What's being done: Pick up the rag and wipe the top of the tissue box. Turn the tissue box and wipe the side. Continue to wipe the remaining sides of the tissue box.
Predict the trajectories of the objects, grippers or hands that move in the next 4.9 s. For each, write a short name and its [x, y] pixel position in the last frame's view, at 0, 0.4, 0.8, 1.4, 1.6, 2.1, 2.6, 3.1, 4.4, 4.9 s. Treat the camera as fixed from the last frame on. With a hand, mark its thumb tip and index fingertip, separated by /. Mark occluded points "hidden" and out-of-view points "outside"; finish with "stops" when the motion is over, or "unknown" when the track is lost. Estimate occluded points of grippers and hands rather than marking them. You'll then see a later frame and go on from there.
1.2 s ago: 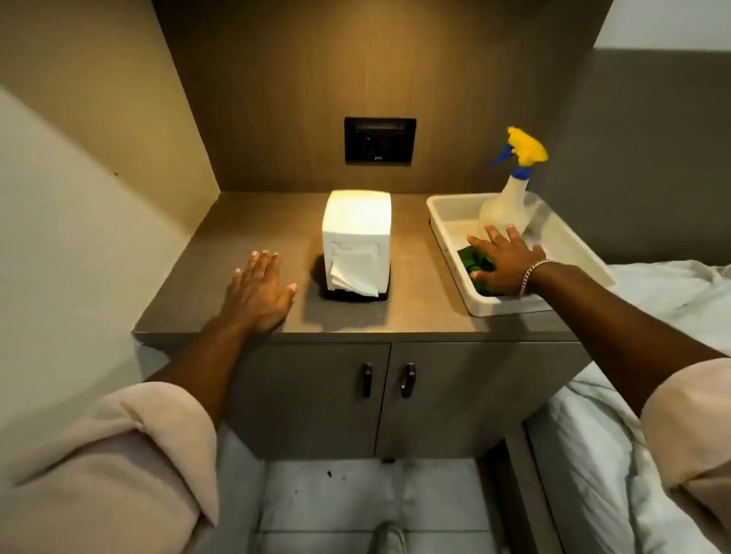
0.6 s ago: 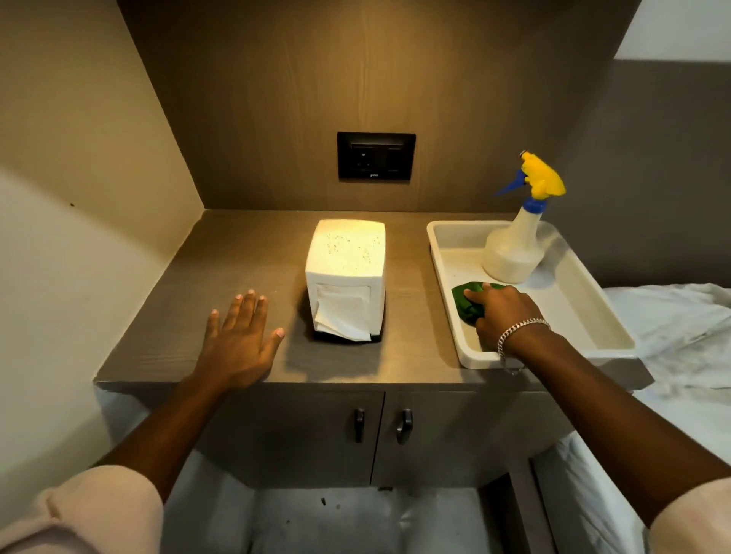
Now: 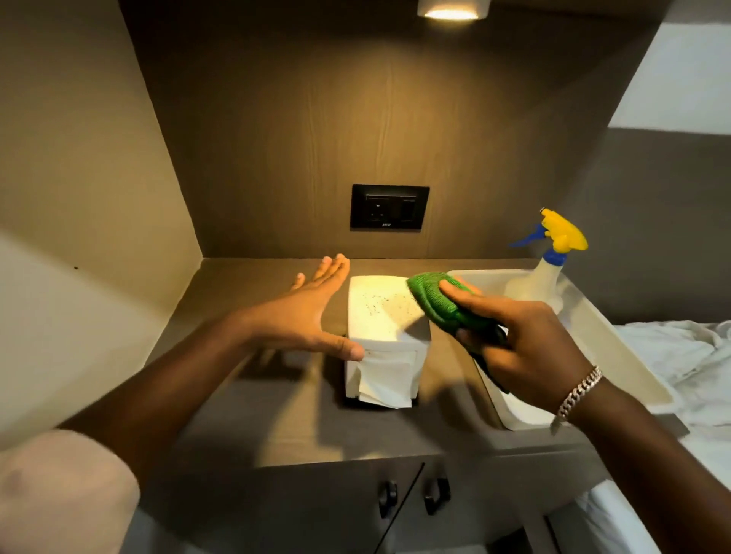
green rag: [448, 305] [399, 320] [391, 317] [394, 275] [460, 312] [472, 379] [440, 356] [445, 346] [460, 459] [446, 394]
white tissue box: [386, 337] [382, 336] [382, 335] [385, 337] [387, 337] [377, 345] [386, 353] [392, 351] [378, 349] [359, 331]
left hand: [365, 357]/[350, 257] [361, 348]/[363, 266] [359, 350]/[369, 269] [360, 356]/[366, 268] [359, 355]/[366, 271] [353, 356]/[404, 285] [395, 304]/[404, 269] [395, 301]/[402, 269] [395, 358]/[395, 281] [401, 281]/[327, 287]
right hand: [460, 336]/[443, 279] [440, 369]/[380, 320] [434, 371]/[376, 318] [409, 305]/[387, 271] [476, 325]/[447, 299] [474, 377]/[487, 340] [433, 372]/[429, 336] [430, 377]/[422, 337] [489, 453]/[464, 412] [437, 382]/[445, 344]

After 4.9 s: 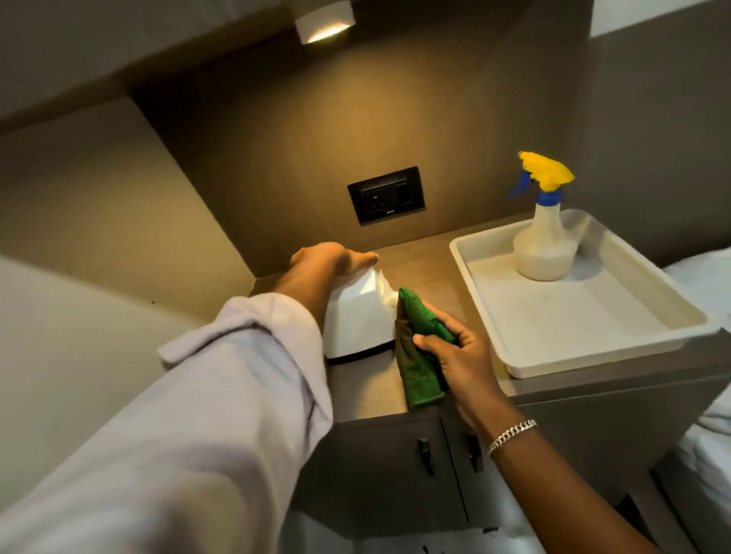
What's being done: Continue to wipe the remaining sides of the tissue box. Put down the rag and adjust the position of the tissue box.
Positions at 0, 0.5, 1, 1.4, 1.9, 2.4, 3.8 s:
green rag: [419, 348] [409, 336] [374, 332] [359, 333] [374, 345] [333, 379] [527, 304]
white tissue box: [360, 311] [357, 312] [350, 312] [350, 312] [352, 312] [354, 311] [342, 302]
left hand: [382, 259]/[330, 279] [362, 267]/[365, 242] [362, 272]/[382, 242] [362, 272]/[381, 242] [363, 272]/[381, 242] [360, 269]/[377, 244] [336, 327]/[312, 315]
right hand: [415, 340]/[421, 306] [407, 328]/[419, 294] [385, 340]/[393, 301] [372, 344]/[373, 304] [391, 349]/[390, 309] [354, 380]/[332, 342] [366, 244]/[369, 272]

